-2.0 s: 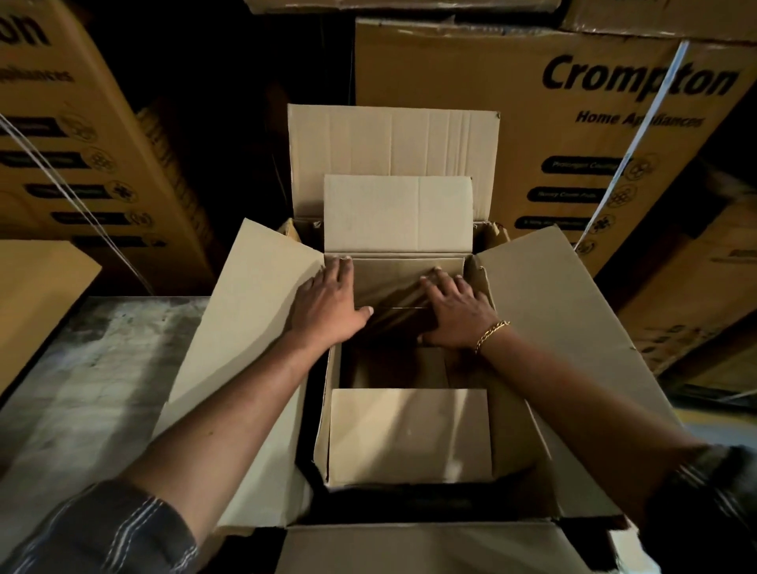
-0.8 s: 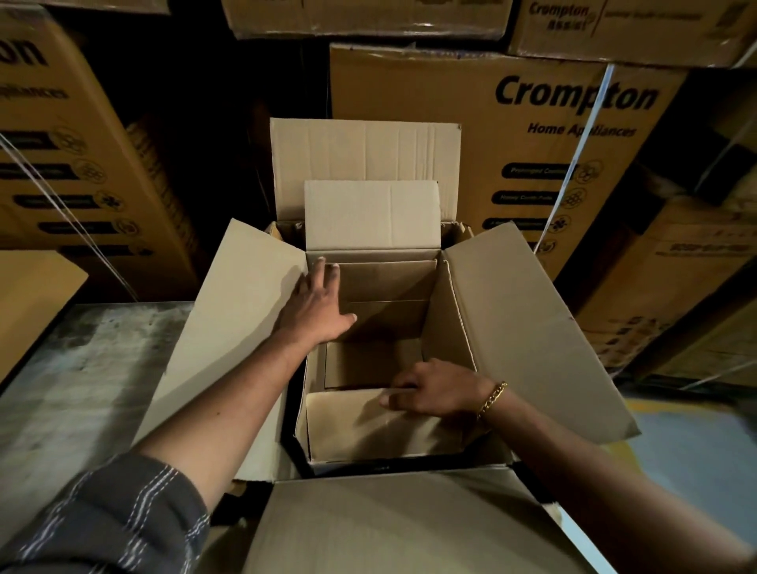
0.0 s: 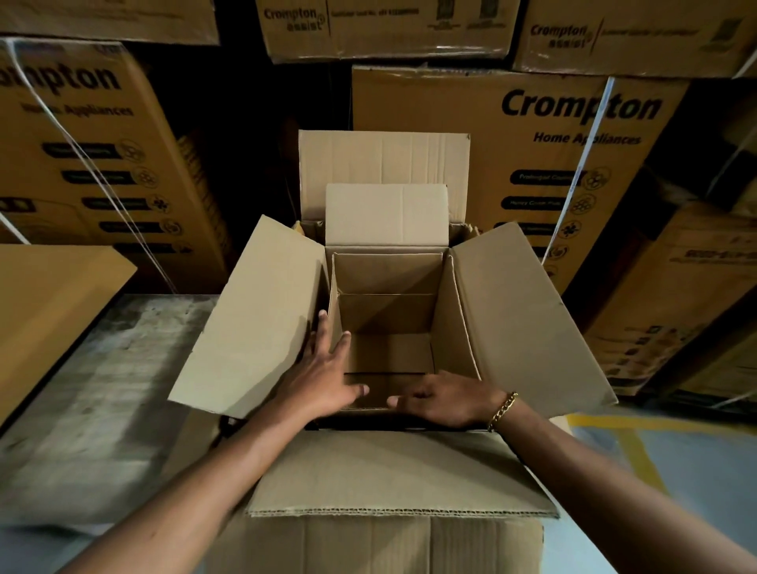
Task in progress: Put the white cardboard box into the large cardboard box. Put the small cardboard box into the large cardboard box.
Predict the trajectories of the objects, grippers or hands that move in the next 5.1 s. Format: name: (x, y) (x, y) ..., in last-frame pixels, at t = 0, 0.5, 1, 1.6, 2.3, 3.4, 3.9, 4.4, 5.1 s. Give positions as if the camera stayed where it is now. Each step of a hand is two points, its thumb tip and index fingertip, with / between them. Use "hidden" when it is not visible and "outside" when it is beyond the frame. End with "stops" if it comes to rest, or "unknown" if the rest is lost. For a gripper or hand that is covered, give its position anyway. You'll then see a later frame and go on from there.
open white cardboard box with brown interior: (390, 337) (390, 339) (390, 356) stops
left hand: (368, 385)/(348, 326) (366, 356)/(350, 322) (361, 336)/(345, 300) (339, 306)/(318, 260) outside outside outside outside outside
right hand: (388, 396)/(408, 422) (398, 379)/(400, 392) (406, 358)/(405, 338) (415, 310)/(422, 272) outside outside outside outside outside

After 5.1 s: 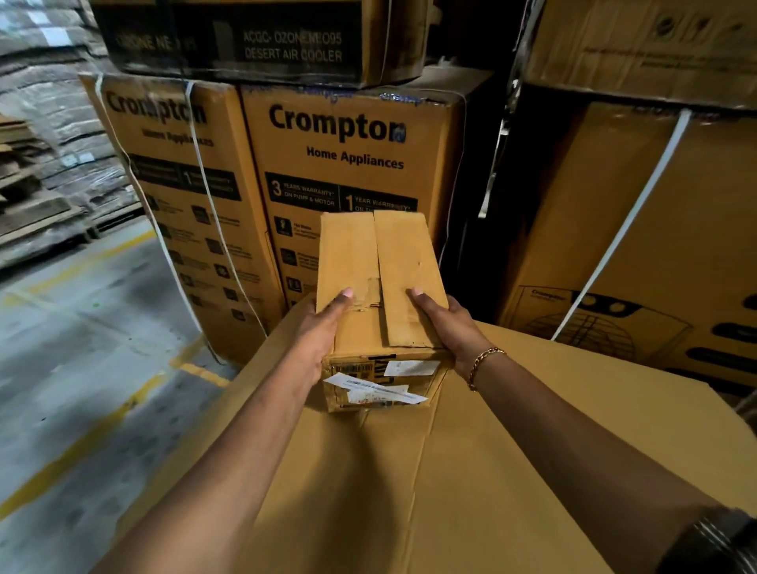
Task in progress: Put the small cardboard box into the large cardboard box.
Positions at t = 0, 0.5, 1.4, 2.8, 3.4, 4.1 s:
small yellow-brown cardboard box with white labels: (378, 314) (576, 333) hidden hidden hidden hidden
left hand: (352, 289)/(323, 301) (576, 345)/(495, 328) unknown
right hand: (413, 292)/(427, 297) (716, 363)/(697, 342) unknown

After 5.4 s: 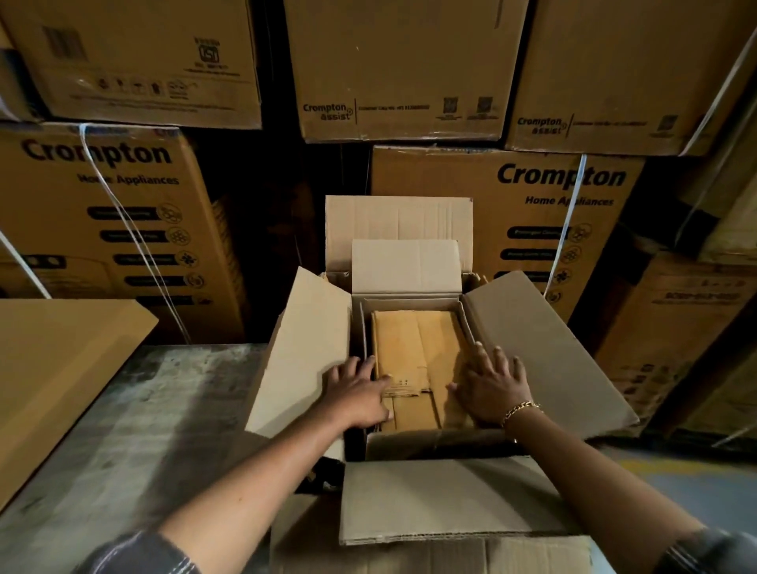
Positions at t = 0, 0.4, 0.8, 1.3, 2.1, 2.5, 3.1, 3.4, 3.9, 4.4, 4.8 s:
small yellow-brown cardboard box with white labels: (419, 369) (418, 372) (423, 367) (403, 365) (425, 370) (426, 367) (430, 380) (432, 385) (427, 376) (425, 365) (421, 375)
left hand: (390, 414)/(389, 374) (388, 414)/(387, 374) (393, 383)/(394, 348) (395, 352)/(376, 341) (400, 363)/(381, 349) (395, 366)/(383, 370) (421, 412)/(411, 426) (421, 415)/(411, 436) (415, 410)/(402, 417) (409, 309)/(399, 277) (404, 298)/(393, 278)
right hand: (450, 385)/(461, 362) (452, 391)/(455, 363) (426, 378)/(435, 354) (360, 401)/(358, 368) (464, 367)/(469, 343) (464, 357)/(471, 345) (427, 428)/(438, 441) (431, 430)/(445, 445) (417, 405)/(418, 418) (415, 309)/(419, 278) (408, 303)/(413, 282)

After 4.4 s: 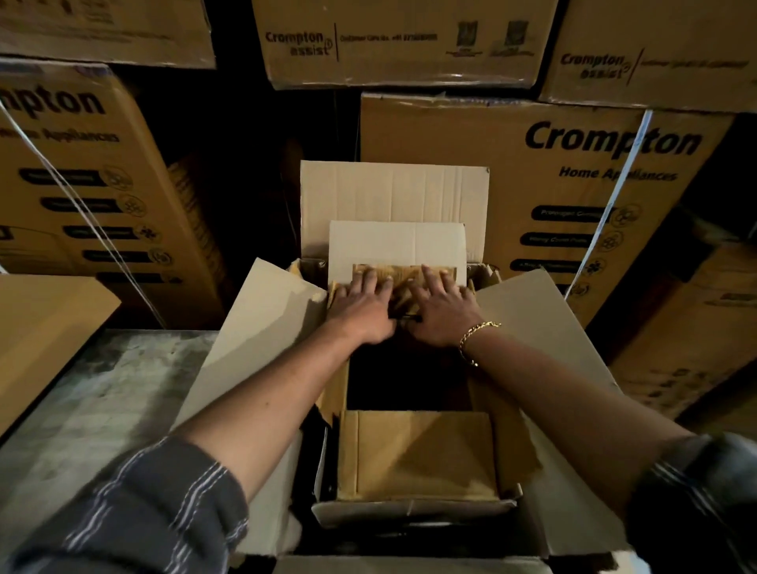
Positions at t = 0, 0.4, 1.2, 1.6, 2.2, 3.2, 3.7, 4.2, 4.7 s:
small yellow-brown cardboard box with white labels: (412, 391) (408, 398) (412, 394) (411, 393) (422, 432) (407, 390) (408, 379) (408, 378) (410, 390)
left hand: (395, 317)/(386, 273) (392, 298)/(382, 270) (393, 309)/(381, 275) (409, 387)/(396, 369) (420, 473)/(401, 487) (388, 419)/(359, 355) (379, 349)/(366, 294) (384, 352)/(367, 304) (380, 367)/(356, 313)
right hand: (402, 319)/(411, 276) (397, 306)/(406, 277) (406, 335)/(413, 298) (430, 416)/(431, 439) (419, 505)/(417, 484) (423, 375)/(434, 308) (433, 350)/(438, 297) (429, 348)/(437, 300) (445, 361)/(449, 313)

